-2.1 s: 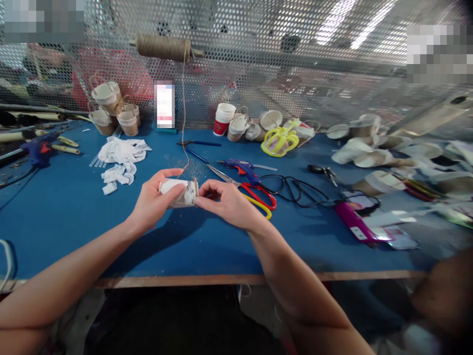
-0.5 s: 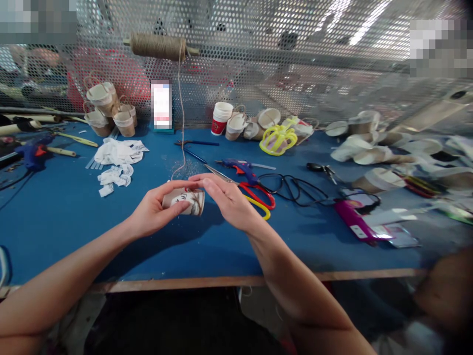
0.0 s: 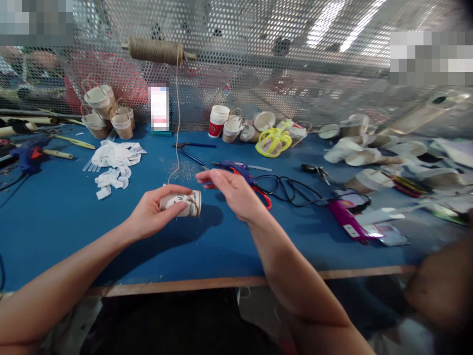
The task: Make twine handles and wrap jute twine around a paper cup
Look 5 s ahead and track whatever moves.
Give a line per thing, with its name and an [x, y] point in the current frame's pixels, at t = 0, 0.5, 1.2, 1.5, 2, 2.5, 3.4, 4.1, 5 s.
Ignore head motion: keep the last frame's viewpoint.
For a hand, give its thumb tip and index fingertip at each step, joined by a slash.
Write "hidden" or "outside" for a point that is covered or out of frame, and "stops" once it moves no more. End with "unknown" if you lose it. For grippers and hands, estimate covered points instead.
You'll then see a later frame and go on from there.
white printed paper cup: [183, 203] [179, 203] [171, 191] [172, 193] stops
blue hot glue gun: [238, 168] [233, 172] [226, 178] [218, 185] [215, 187] [216, 189] [215, 190] stops
left hand: [187, 202]/[191, 194] [182, 195]/[187, 195] [174, 186]/[177, 184] stops

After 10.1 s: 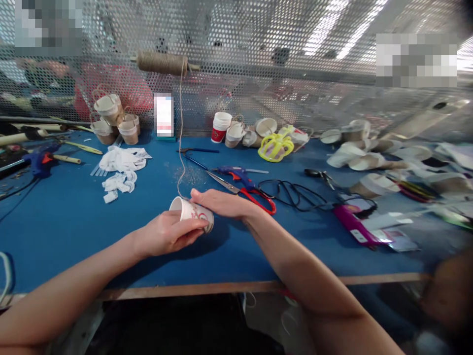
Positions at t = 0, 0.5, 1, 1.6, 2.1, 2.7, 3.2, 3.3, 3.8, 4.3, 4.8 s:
white printed paper cup: [192, 215] [191, 213] [191, 215] [190, 215] [188, 212] [187, 211] [186, 206] [186, 203] [185, 201] [181, 197] [189, 203]
jute twine strand: [181, 139] [186, 146] [188, 146] [191, 143] [191, 143] [188, 142] [185, 141] [178, 139] stops
left hand: [199, 230]/[209, 226] [195, 212]/[197, 195] [197, 210]/[198, 197] [193, 213]/[196, 201] [191, 211]/[193, 201] [190, 208]/[191, 199] [187, 206]/[189, 195] [186, 203]/[188, 192] [187, 205]/[190, 192] [186, 196]/[186, 178] [192, 210]/[199, 191]
right hand: [189, 189]/[192, 215] [211, 175]/[208, 179] [208, 176]/[207, 180] [202, 183]/[203, 189] [198, 188]/[198, 194] [192, 192]/[195, 200] [197, 186]/[199, 195] [204, 181]/[206, 192] [199, 203]/[204, 204] [197, 209]/[202, 209] [207, 186]/[191, 188]

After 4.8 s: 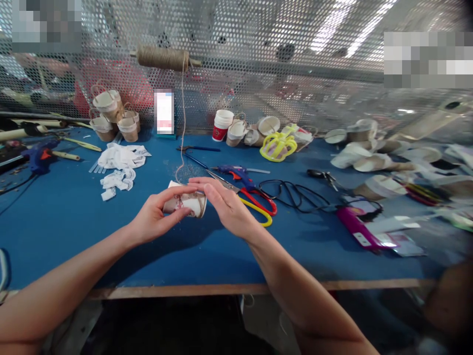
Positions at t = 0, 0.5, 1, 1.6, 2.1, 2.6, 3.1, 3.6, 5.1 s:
white printed paper cup: [186, 202] [185, 203] [182, 203] [182, 202] [178, 198] stops
blue hot glue gun: [240, 174] [240, 174] [238, 174] [243, 165] [229, 190] [223, 197] [222, 199] [222, 195] [221, 199]
left hand: [189, 210]/[196, 190] [188, 205]/[192, 196] [181, 198]/[185, 194] [180, 196]/[184, 193] [178, 194]/[180, 191] [178, 193]/[180, 191] [178, 193]/[180, 191] [178, 195]/[180, 191] [177, 189]/[179, 189]
right hand: [204, 185]/[188, 186] [212, 177]/[194, 181] [243, 177]/[244, 180] [233, 178]/[234, 179] [220, 203]/[228, 206] [218, 206]/[223, 211] stops

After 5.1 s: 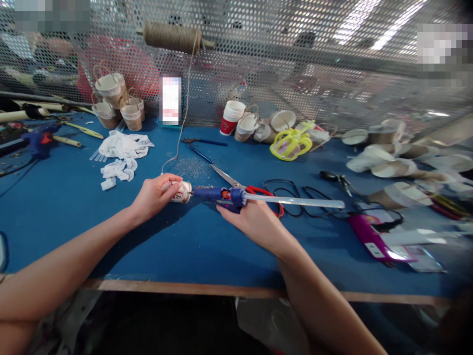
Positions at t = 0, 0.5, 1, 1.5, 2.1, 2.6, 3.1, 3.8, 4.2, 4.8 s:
blue hot glue gun: [225, 197] [225, 197] [225, 196] [226, 197] [226, 188] [222, 187] [221, 187] [226, 197] [233, 191] [244, 157]
left hand: [179, 183]/[182, 183] [179, 183]/[181, 182] [178, 183]/[181, 183] [179, 184]/[182, 184] [179, 187]/[182, 184] [179, 189]/[182, 184] [180, 189]/[183, 184] [180, 186]/[182, 185] [179, 185]/[181, 183] [183, 197]/[189, 190]
right hand: [221, 204]/[224, 209] [220, 203]/[225, 210] [220, 204]/[223, 210] [221, 205]/[224, 210] [220, 197]/[224, 202] [218, 196]/[220, 201] [216, 196]/[216, 198] [221, 206]/[225, 212] [224, 202]/[226, 204] [240, 159]/[246, 167]

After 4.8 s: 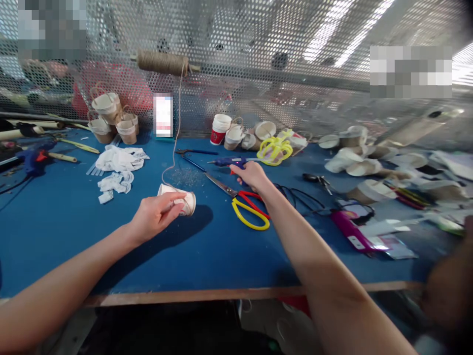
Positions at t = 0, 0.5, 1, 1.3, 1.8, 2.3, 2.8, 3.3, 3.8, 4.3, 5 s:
white printed paper cup: [178, 200] [186, 211] [190, 218] [188, 218] [188, 218] [188, 218] [187, 217] [187, 217] [179, 206] [179, 200] [187, 208]
jute twine strand: [177, 136] [177, 136] [185, 146] [192, 145] [191, 145] [191, 145] [190, 145] [190, 145] [185, 143] stops
left hand: [181, 205]/[186, 198] [190, 222]/[197, 214] [190, 221]/[198, 213] [189, 213]/[194, 207] [188, 216]/[194, 210] [188, 221]/[194, 213] [188, 225]/[195, 217] [188, 225]/[197, 220] [180, 196]/[182, 193] [175, 195]/[176, 173] [188, 215]/[196, 200]
right hand: [230, 166]/[237, 174] [193, 180]/[193, 198] [197, 188]/[197, 193] [207, 184]/[210, 186] [206, 185]/[209, 188] [201, 191]/[204, 195] [197, 198]/[199, 201] [193, 199]/[197, 203] [199, 193]/[202, 204] [197, 208]/[203, 210] [208, 186]/[195, 192]

